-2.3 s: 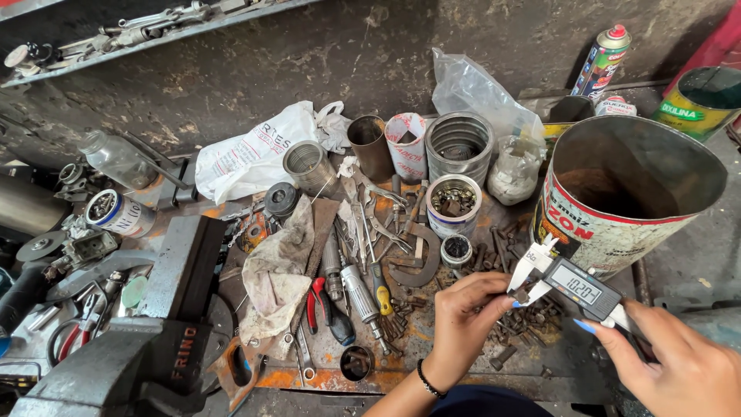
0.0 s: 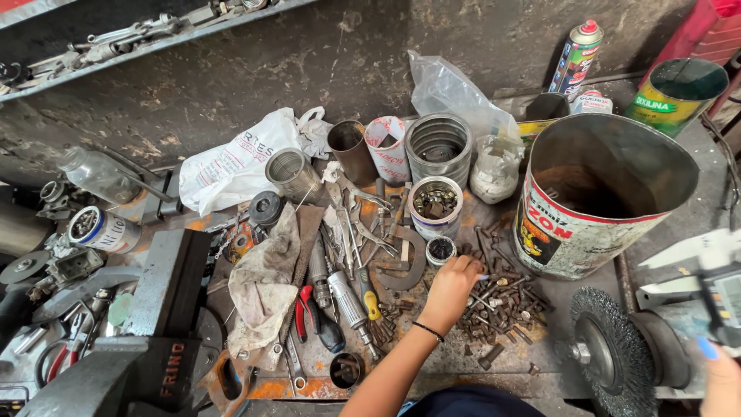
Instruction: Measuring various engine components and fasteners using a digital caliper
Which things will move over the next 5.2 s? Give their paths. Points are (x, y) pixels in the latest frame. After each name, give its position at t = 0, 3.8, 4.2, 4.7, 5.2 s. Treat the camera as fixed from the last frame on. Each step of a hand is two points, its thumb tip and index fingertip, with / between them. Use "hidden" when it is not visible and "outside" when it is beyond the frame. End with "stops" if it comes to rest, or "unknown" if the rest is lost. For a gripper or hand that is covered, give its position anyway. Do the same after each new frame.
digital caliper: hidden (740, 313) (613, 284) (597, 274) (584, 285)
rusty hex bolt: hidden hidden (519, 277) (515, 287) (515, 293)
left hand: (480, 277)/(477, 265) (509, 253)/(506, 264) (513, 282)/(517, 269) (508, 292)/(516, 280) (510, 293)/(512, 281)

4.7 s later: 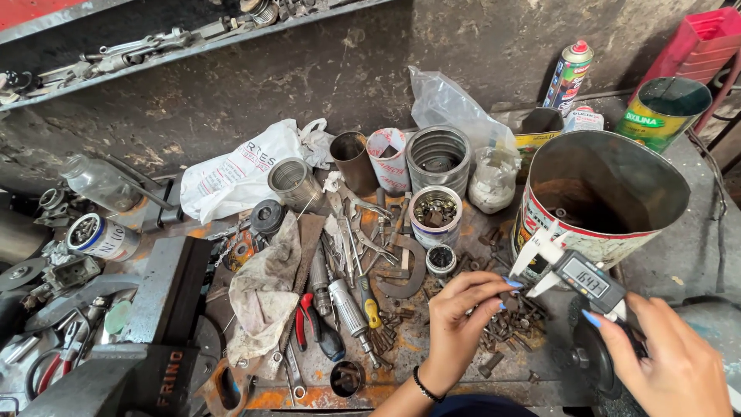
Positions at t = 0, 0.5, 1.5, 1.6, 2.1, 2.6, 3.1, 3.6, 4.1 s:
digital caliper: (588, 281) (576, 292) (556, 285) (556, 285) (554, 285) (555, 285) (553, 284) (553, 278) (604, 224)
rusty hex bolt: (509, 292) (510, 298) (500, 303) (500, 304) (499, 303) (499, 302) (498, 302) (492, 295) hidden
left hand: (503, 297)/(510, 285) (505, 299)/(506, 286) (498, 304)/(496, 290) (498, 304)/(497, 291) (498, 305)/(495, 292) (500, 309)/(491, 288) (499, 308)/(492, 290) (491, 299)/(490, 286) (348, 372)/(349, 375)
right hand: (602, 322)/(625, 299) (599, 332)/(619, 307) (562, 311)/(616, 316) (561, 312)/(617, 318) (559, 313)/(618, 319) (562, 311)/(619, 318) (559, 312)/(624, 326) (572, 308)/(609, 307) (615, 268)/(605, 269)

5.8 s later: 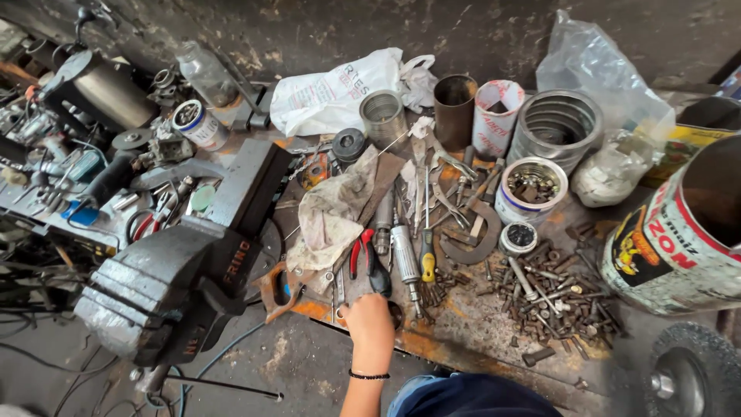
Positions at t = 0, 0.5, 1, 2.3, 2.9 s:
digital caliper: hidden hidden outside (721, 302) (684, 301)
small dark bolt: hidden hidden hidden (611, 257) (625, 280)
left hand: (373, 309)/(381, 315) (409, 297)/(407, 287) (540, 259)/(542, 255) (613, 269)/(624, 259) (613, 282)/(623, 270)

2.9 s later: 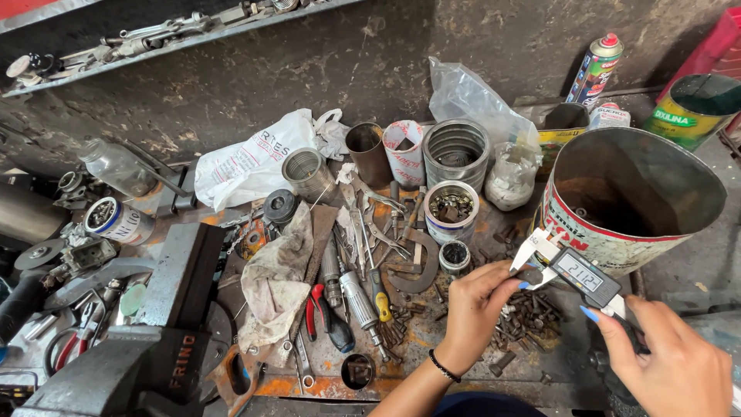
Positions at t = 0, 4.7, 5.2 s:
left hand: (521, 281)/(525, 268) (532, 239)/(536, 217) (530, 225)/(525, 202)

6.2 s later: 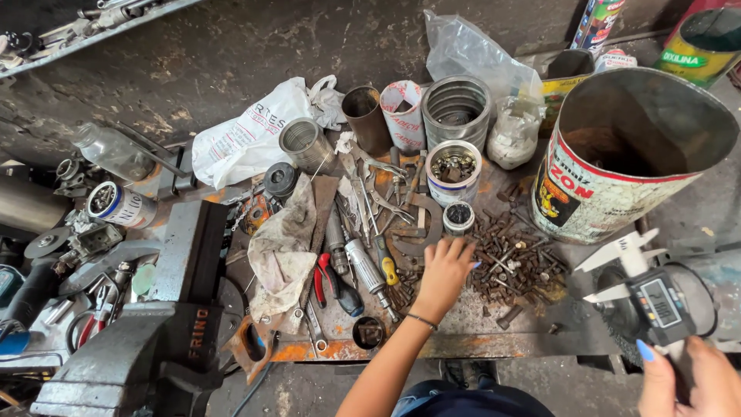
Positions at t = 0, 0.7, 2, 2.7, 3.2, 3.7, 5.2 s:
digital caliper: (659, 306) (560, 318) (511, 291) (499, 295) (498, 295) (643, 303) (631, 321)
small rusty screw: hidden (468, 269) (462, 298) (447, 305) (446, 306) hidden hidden
left hand: (468, 264)/(473, 246) (464, 281)/(466, 273) (461, 303)/(461, 290) (446, 312)/(446, 290) (444, 315)/(445, 295) (489, 200)/(494, 180) (470, 257)/(464, 278)
right hand: (649, 344)/(685, 337) (561, 359)/(582, 344) (517, 317)/(558, 335) (505, 321)/(545, 335) (505, 322)/(545, 336) (626, 338)/(655, 335) (615, 353)/(650, 356)

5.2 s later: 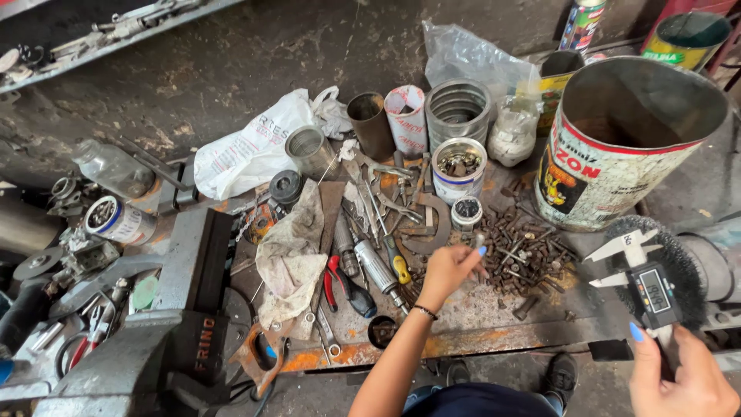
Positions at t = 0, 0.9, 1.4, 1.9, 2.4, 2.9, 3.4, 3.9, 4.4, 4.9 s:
digital caliper: (653, 293) (663, 288) (603, 291) (595, 293) (590, 295) (591, 294) (589, 294) (587, 292) (568, 293) (577, 267)
bolt with shiny head: (479, 242) (600, 260) (551, 282) (545, 289) (539, 295) (539, 293) (537, 292) (536, 292) (510, 289) (417, 305)
left hand: (484, 246)/(479, 268) (577, 270)/(584, 255) (539, 290)/(539, 280) (532, 298)/(534, 285) (527, 309)/(529, 283) (517, 304)/(520, 274) (523, 308)/(527, 275) (516, 299)/(517, 254) (503, 302)/(489, 258) (419, 311)/(418, 298)
right hand: (641, 327)/(676, 326) (666, 335)/(695, 316) (612, 326)/(637, 316) (599, 321)/(643, 329) (597, 323)/(646, 339) (598, 323)/(649, 339) (595, 321)/(643, 339) (593, 320)/(643, 341) (578, 326)/(609, 329) (582, 306)/(602, 296)

